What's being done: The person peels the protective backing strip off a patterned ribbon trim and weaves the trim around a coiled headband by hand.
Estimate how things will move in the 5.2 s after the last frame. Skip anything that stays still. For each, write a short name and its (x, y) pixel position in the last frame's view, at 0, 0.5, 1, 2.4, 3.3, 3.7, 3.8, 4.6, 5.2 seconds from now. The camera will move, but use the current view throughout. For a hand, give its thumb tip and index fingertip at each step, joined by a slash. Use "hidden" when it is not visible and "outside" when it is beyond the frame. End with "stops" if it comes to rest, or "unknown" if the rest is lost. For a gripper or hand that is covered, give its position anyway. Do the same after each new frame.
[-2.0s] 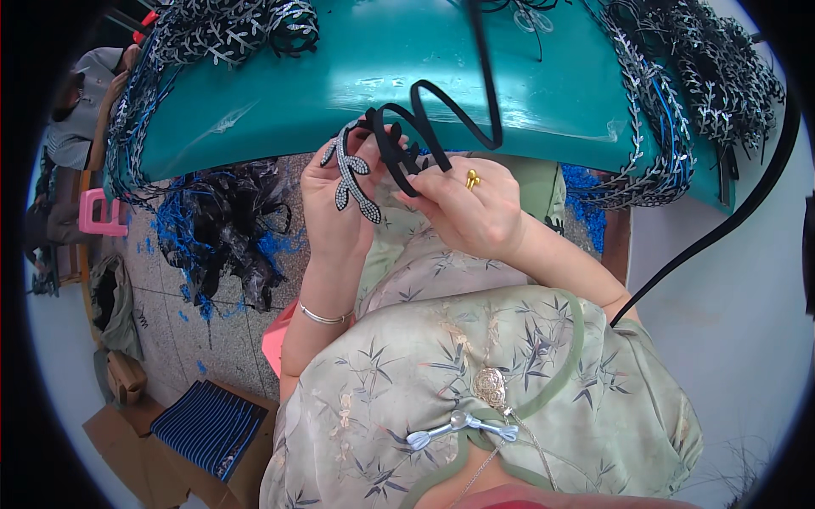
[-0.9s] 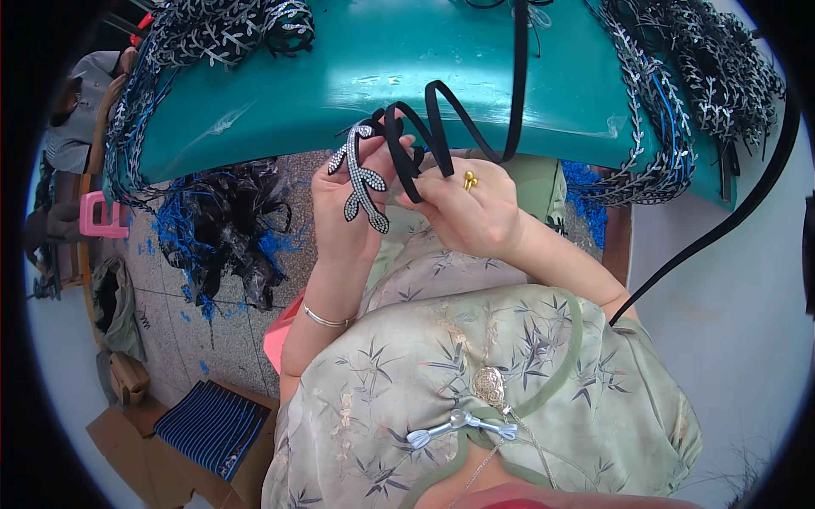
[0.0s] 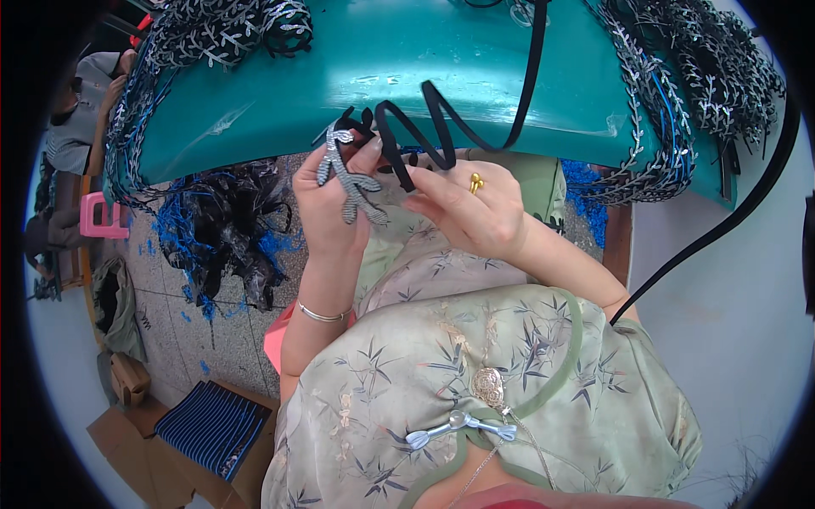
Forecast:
black coiled headband: (416, 132) (420, 137) (420, 141) (378, 141) (397, 127) (387, 116) (395, 117) (413, 120) (412, 124)
silver leaf-patterned ribbon trim: (346, 172) (347, 186) (350, 194) (343, 164) (338, 167) (330, 165) (336, 167) (362, 167) (359, 171)
left hand: (370, 151)/(358, 132) (373, 146)/(375, 123) (369, 155)/(377, 136) (363, 143)/(348, 121) (352, 122)/(334, 111) (347, 119)/(331, 105) (351, 118)/(335, 105) (360, 126)/(346, 113) (405, 134)/(404, 120)
right hand: (413, 195)/(411, 167) (414, 205)/(423, 192) (422, 206)/(421, 195) (439, 171)/(435, 136) (410, 176)/(393, 166) (413, 173)/(395, 157) (413, 176)/(394, 159) (411, 179)/(399, 169) (415, 193)/(408, 153)

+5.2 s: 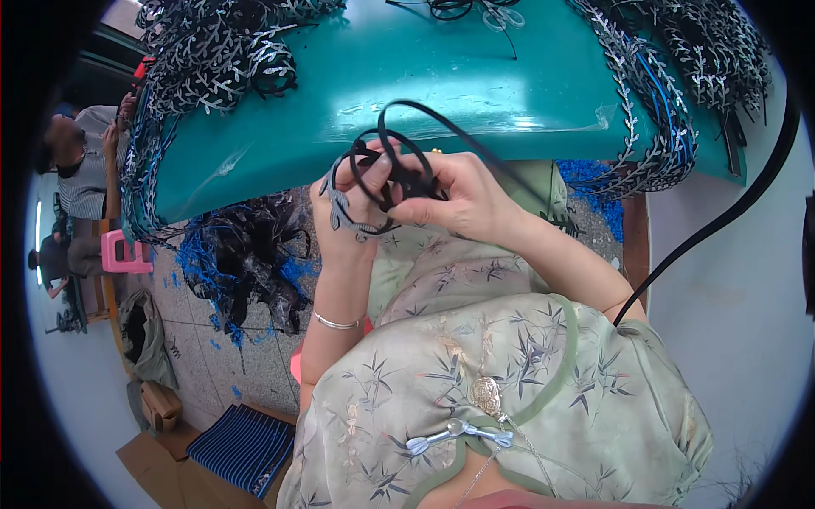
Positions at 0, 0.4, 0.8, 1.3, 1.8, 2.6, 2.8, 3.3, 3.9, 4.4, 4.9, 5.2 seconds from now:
black coiled headband: (388, 150) (372, 147) (364, 138) (371, 135) (378, 137) (397, 141) (405, 135) (391, 143) (373, 136) (381, 135) (387, 139) (378, 135)
silver leaf-patterned ribbon trim: (346, 200) (333, 196) (326, 195) (334, 193) (341, 196) (367, 194) (359, 186) (342, 203) (342, 203) (353, 202) (365, 200) (356, 205)
left hand: (383, 161)/(382, 147) (352, 147)/(353, 143) (334, 141)/(338, 136) (334, 145)/(330, 136) (333, 149)/(333, 140) (351, 160)/(345, 140) (366, 151)/(349, 129) (362, 153)/(367, 150) (340, 148)/(338, 138) (345, 153)/(340, 143) stops
right hand: (396, 214)/(389, 177) (427, 175)/(411, 123) (409, 182)/(386, 181) (399, 198)/(387, 188) (394, 207)/(386, 193) (398, 185)/(396, 203) (405, 178)/(401, 197) (417, 193)/(401, 153) (409, 204)/(386, 184) (407, 217)/(388, 187) (421, 204)/(389, 195) (422, 195)/(397, 198)

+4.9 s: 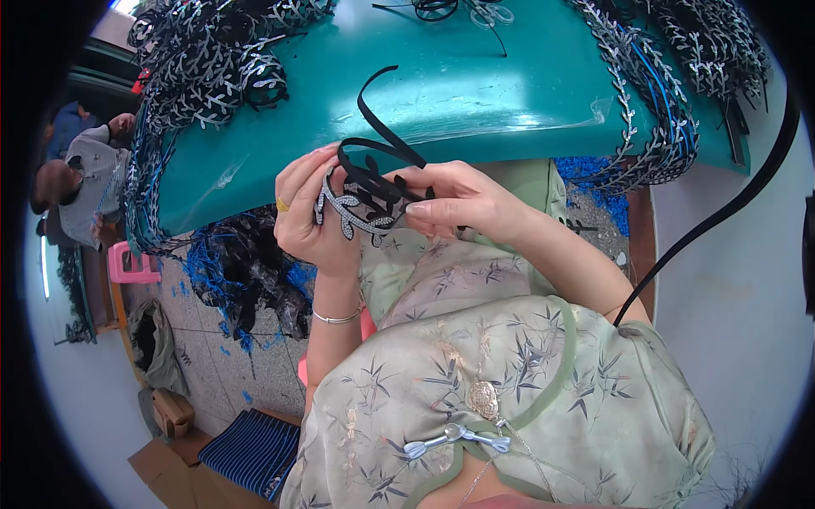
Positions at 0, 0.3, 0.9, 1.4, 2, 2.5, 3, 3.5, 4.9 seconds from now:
black coiled headband: (374, 146) (365, 143) (385, 143) (380, 181) (363, 151) (369, 145) (390, 144) (424, 144) (407, 282)
silver leaf-patterned ribbon trim: (355, 209) (347, 214) (360, 209) (340, 223) (326, 218) (337, 216) (360, 214) (385, 222) (379, 350)
left hand: (340, 166)/(332, 154) (335, 165)/(329, 154) (354, 167)/(335, 146) (374, 160)/(382, 152) (330, 156)/(332, 152) (331, 166)/(327, 153) (344, 178)/(337, 158) (384, 169)/(357, 128) (384, 293)/(377, 271)
right hand: (409, 211)/(380, 202) (410, 202)/(387, 206) (393, 200)/(385, 201) (396, 229)/(378, 171) (404, 199)/(380, 191) (400, 220)/(374, 187) (393, 202)/(374, 196) (439, 208)/(414, 197) (457, 332)/(427, 294)

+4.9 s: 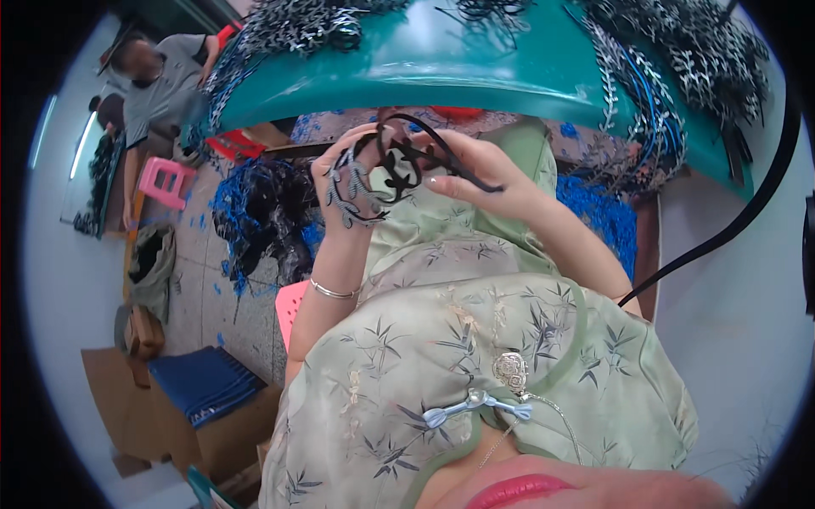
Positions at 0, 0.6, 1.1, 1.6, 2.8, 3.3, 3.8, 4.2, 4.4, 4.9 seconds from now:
black coiled headband: (402, 132) (375, 134) (332, 158) (390, 113) (394, 84) (372, 79) (392, 78) (404, 75) (410, 69) (377, 79)
silver leaf-patterned ribbon trim: (362, 188) (335, 184) (316, 183) (346, 161) (374, 118) (353, 117) (376, 118) (381, 110) (383, 102) (360, 118)
left hand: (383, 146)/(384, 132) (351, 132)/(349, 126) (323, 133)/(336, 129) (365, 103)/(369, 103) (369, 90)/(363, 74) (354, 84)/(348, 73) (366, 92)/(360, 76) (376, 86)/(360, 63) (384, 74)/(368, 48) (395, 83)/(398, 81)
right hand: (429, 178)/(414, 140) (400, 184)/(388, 176) (395, 204)/(382, 215) (438, 166)/(413, 145) (410, 123)/(404, 110) (411, 120)/(389, 107) (413, 114)/(392, 107) (415, 103)/(397, 99) (420, 99)/(404, 90) (392, 102)/(377, 96)

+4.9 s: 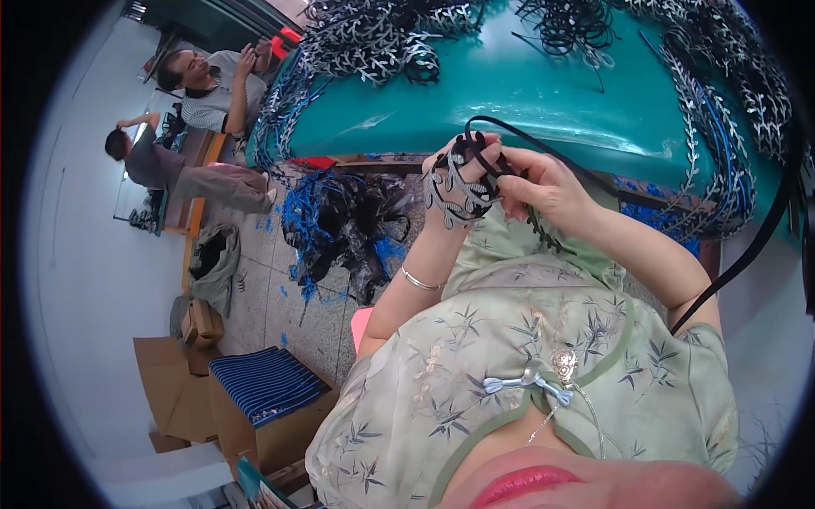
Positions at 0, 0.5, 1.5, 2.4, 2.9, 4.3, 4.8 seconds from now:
black coiled headband: (476, 145) (457, 159) (458, 136) (449, 146) (437, 158) (508, 135) (502, 153)
silver leaf-patterned ribbon trim: (460, 188) (442, 194) (434, 173) (445, 184) (449, 184) (505, 160) (507, 166)
left hand: (495, 149)/(495, 143) (460, 150)/(463, 142) (449, 124)/(450, 120) (450, 139)/(443, 127) (445, 146)/(446, 132) (447, 157)/(427, 93) (511, 138)/(510, 112)
right hand: (496, 181)/(477, 164) (496, 201)/(481, 150) (500, 176)/(480, 159) (507, 179)/(483, 163) (511, 188)/(489, 169) (532, 181)/(529, 128) (524, 181)/(518, 120)

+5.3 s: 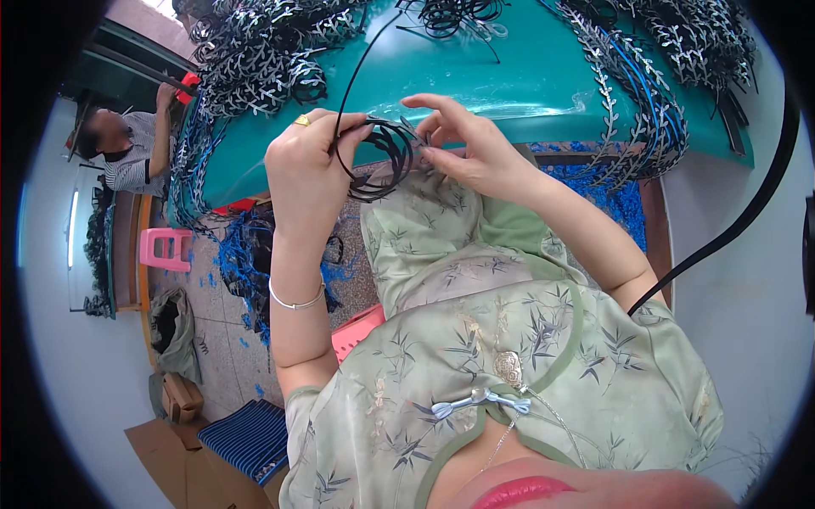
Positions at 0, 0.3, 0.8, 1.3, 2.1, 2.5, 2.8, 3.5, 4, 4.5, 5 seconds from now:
black coiled headband: (372, 158) (372, 151) (360, 142) (360, 139) (367, 137) (372, 137) (383, 133) (386, 174) (381, 151) stops
silver leaf-patterned ribbon trim: (396, 153) (397, 142) (389, 130) (387, 127) (387, 127) (389, 126) (395, 128) (394, 183) (394, 144) (389, 133) (390, 131)
left hand: (360, 126)/(356, 116) (355, 123)/(350, 115) (347, 117)/(339, 112) (344, 115)/(338, 110) (346, 115)/(339, 112) (350, 115)/(344, 113) (361, 121)/(353, 125) (391, 140)/(392, 127) (359, 124)/(353, 116) (356, 119)/(349, 116) (354, 118)/(345, 117)
right hand: (422, 163)/(409, 101) (427, 139)/(411, 106) (425, 129)/(406, 123) (419, 137)/(402, 125) (418, 142)/(404, 123) (411, 153)/(399, 121) (401, 166)/(402, 115) (412, 180)/(403, 132) (424, 166)/(411, 107) (427, 133)/(418, 118) (423, 138)/(415, 131)

